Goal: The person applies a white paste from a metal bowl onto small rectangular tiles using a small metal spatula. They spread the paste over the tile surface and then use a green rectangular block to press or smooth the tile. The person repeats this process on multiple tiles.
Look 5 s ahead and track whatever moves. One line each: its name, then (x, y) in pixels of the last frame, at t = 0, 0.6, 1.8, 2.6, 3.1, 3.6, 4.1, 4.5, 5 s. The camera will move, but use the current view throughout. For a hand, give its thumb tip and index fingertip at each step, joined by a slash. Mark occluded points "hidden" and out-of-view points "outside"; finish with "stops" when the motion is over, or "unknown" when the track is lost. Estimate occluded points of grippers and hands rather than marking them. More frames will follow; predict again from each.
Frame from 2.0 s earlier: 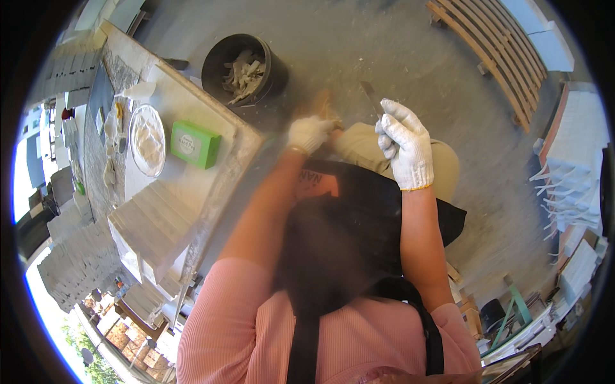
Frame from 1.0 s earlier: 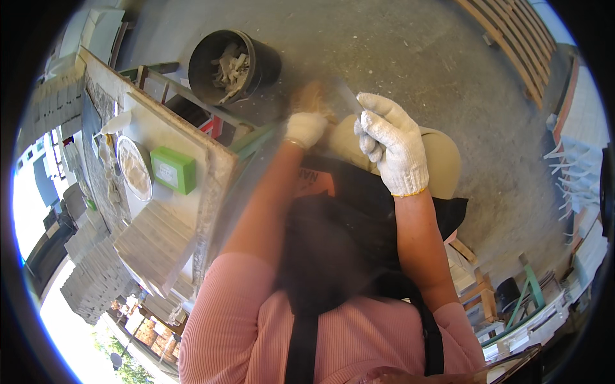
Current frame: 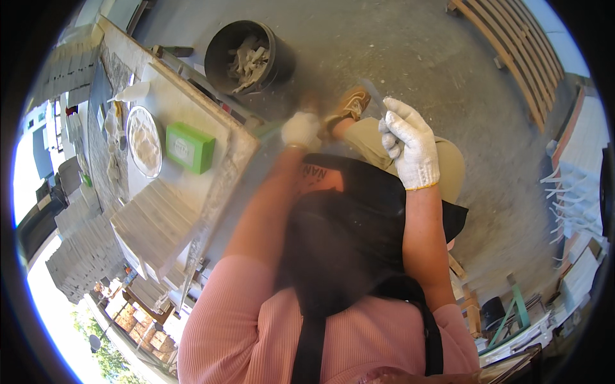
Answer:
left hand: (321, 137)/(315, 128) (322, 138)/(315, 132) (301, 156)/(295, 148) (298, 151)/(293, 143) (297, 149)/(294, 142) (299, 150)/(296, 145) (295, 150)/(291, 138) (298, 148)/(295, 145) (294, 149)/(292, 144)
right hand: (389, 114)/(384, 105) (376, 107)/(372, 98) (363, 126)/(364, 122) (366, 129)/(368, 131) stops

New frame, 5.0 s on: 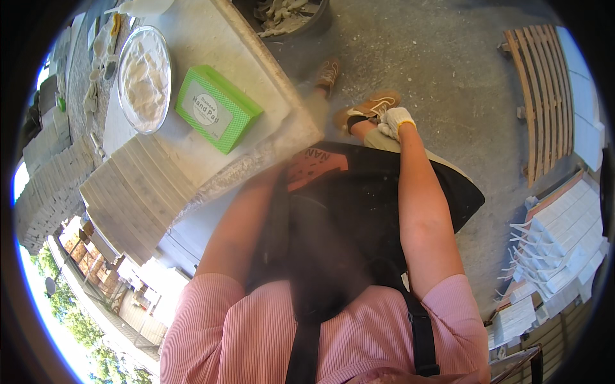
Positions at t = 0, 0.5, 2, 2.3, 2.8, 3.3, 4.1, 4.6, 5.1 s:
small metal spatula: hidden hidden (456, 105) (429, 144) (380, 151) (420, 161) (224, 45) (174, 68) (128, 99)
white marble rectangular tile: hidden hidden (106, 262) (106, 262) (106, 262) (106, 262) (131, 191) (117, 218) (129, 266)
left hand: (316, 125)/(313, 118) (317, 128)/(315, 113) (291, 332)/(290, 330) (122, 259)/(94, 246) (125, 210)/(91, 180) (223, 311)/(205, 282) (113, 213)/(129, 182) (115, 229)/(115, 189) (134, 269)/(126, 225)
right hand: (377, 124)/(381, 125) (376, 125)/(380, 125) (454, 150)/(452, 120) (392, 191)/(403, 155) (344, 233)/(330, 148) (384, 231)/(373, 152) (214, 72)/(217, 38) (175, 53)/(198, 35) (100, 279)/(113, 193)

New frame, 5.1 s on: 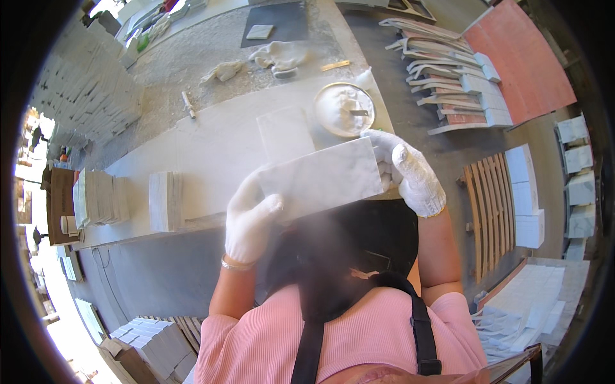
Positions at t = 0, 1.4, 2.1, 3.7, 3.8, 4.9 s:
green rectangular hand pad block: (380, 150) (380, 150) (380, 150) (380, 150) (380, 150) (426, 172)
white marble rectangular tile: (322, 179) (390, 209) (391, 209) (384, 219) (383, 218) (387, 166)
left hand: (281, 197)/(274, 167) (329, 190)/(352, 202) (343, 195)/(357, 198) (383, 211)/(379, 202) (383, 211)/(379, 202) (392, 162)/(393, 152)
right hand: (394, 145)/(367, 135) (430, 215)/(419, 190) (427, 214)/(417, 191) (402, 178)/(412, 159) (397, 176)/(407, 155) (435, 180)/(427, 167)

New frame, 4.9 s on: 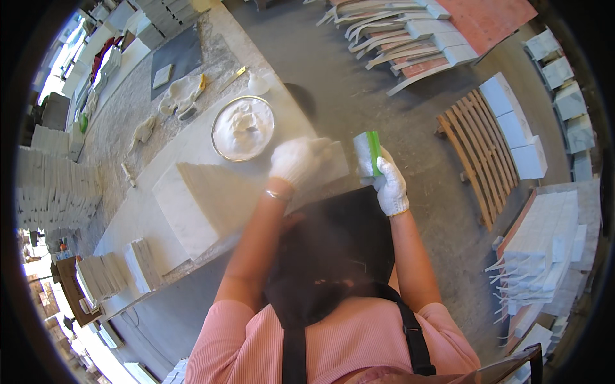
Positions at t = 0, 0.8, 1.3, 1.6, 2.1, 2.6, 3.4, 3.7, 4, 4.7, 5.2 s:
green rectangular hand pad block: (368, 155) (348, 144) (346, 144) (352, 142) (345, 142) (359, 146) (355, 158) (348, 149) (338, 143) (348, 158) (345, 157)
left hand: (324, 157)/(324, 145) (326, 194)/(319, 155) (327, 195)/(318, 157) (327, 195)/(317, 156) (327, 194)/(316, 157) (320, 188)/(326, 157) (321, 188)/(316, 147) stops
right hand: (382, 160)/(373, 145) (354, 154)/(356, 132) (352, 155)/(356, 132) (350, 155)/(353, 133) (349, 158)/(352, 136) (364, 151)/(361, 136) (366, 170)/(356, 149) (355, 161)/(346, 139) (348, 160)/(344, 138) (361, 165)/(352, 149) (353, 174)/(351, 148)

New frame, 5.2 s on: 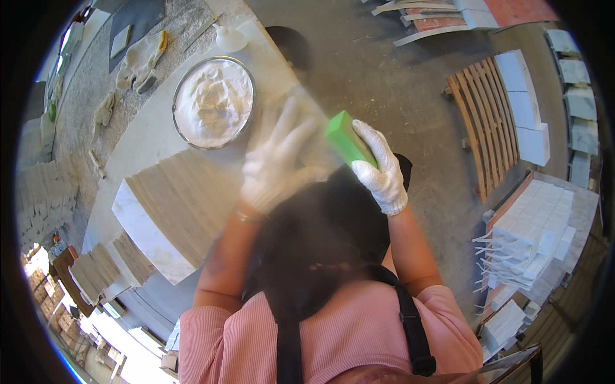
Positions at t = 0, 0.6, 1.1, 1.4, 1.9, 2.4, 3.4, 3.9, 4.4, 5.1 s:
green rectangular hand pad block: (350, 141) (355, 128) (351, 139) (379, 129) (380, 156) (344, 148) (353, 136) (291, 107) (300, 113) (273, 150)
white marble rectangular tile: (310, 133) (312, 134) (310, 135) (309, 138) (311, 129) (306, 135) (288, 243) (135, 253) (155, 219) (133, 251)
left hand: (316, 174)/(312, 123) (317, 173)/(312, 123) (318, 172)/(313, 122) (320, 173)/(316, 131) (320, 200)/(327, 176) (295, 175)/(288, 151) (269, 270)/(265, 216) (140, 269)/(136, 249) (152, 225)/(138, 217) (142, 245)/(116, 211)
right hand: (358, 161)/(356, 121) (365, 138)/(352, 111) (360, 155)/(356, 117) (399, 138)/(366, 120) (400, 165)/(368, 142) (364, 161)/(338, 124) (351, 162)/(358, 113) (285, 133)/(299, 92) (296, 140)/(308, 97) (228, 233)/(221, 188)

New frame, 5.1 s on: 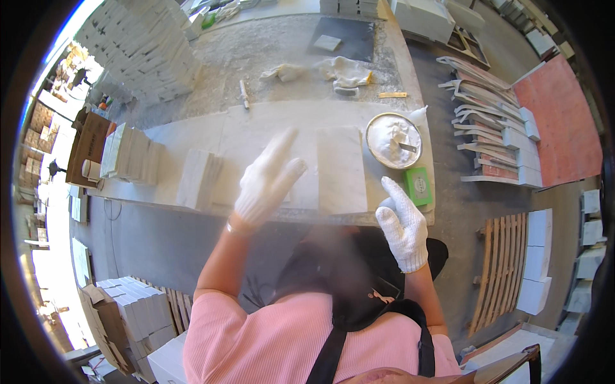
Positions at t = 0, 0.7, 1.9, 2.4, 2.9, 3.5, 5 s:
white marble rectangular tile: (341, 170) (343, 169) (369, 180) (364, 192) (365, 192) (362, 192) (357, 193)
left hand: (309, 170)/(298, 133) (338, 205)/(317, 147) (362, 226)/(370, 182) (304, 154)/(297, 128) (296, 164)/(299, 145) (342, 176)/(357, 161) (338, 181)/(350, 157)
right hand: (380, 211)/(389, 185) (355, 206)/(372, 179) (380, 207)/(378, 191) (373, 221)/(374, 205) (377, 220)/(377, 207) (380, 228)/(381, 196) (371, 249)/(373, 204)

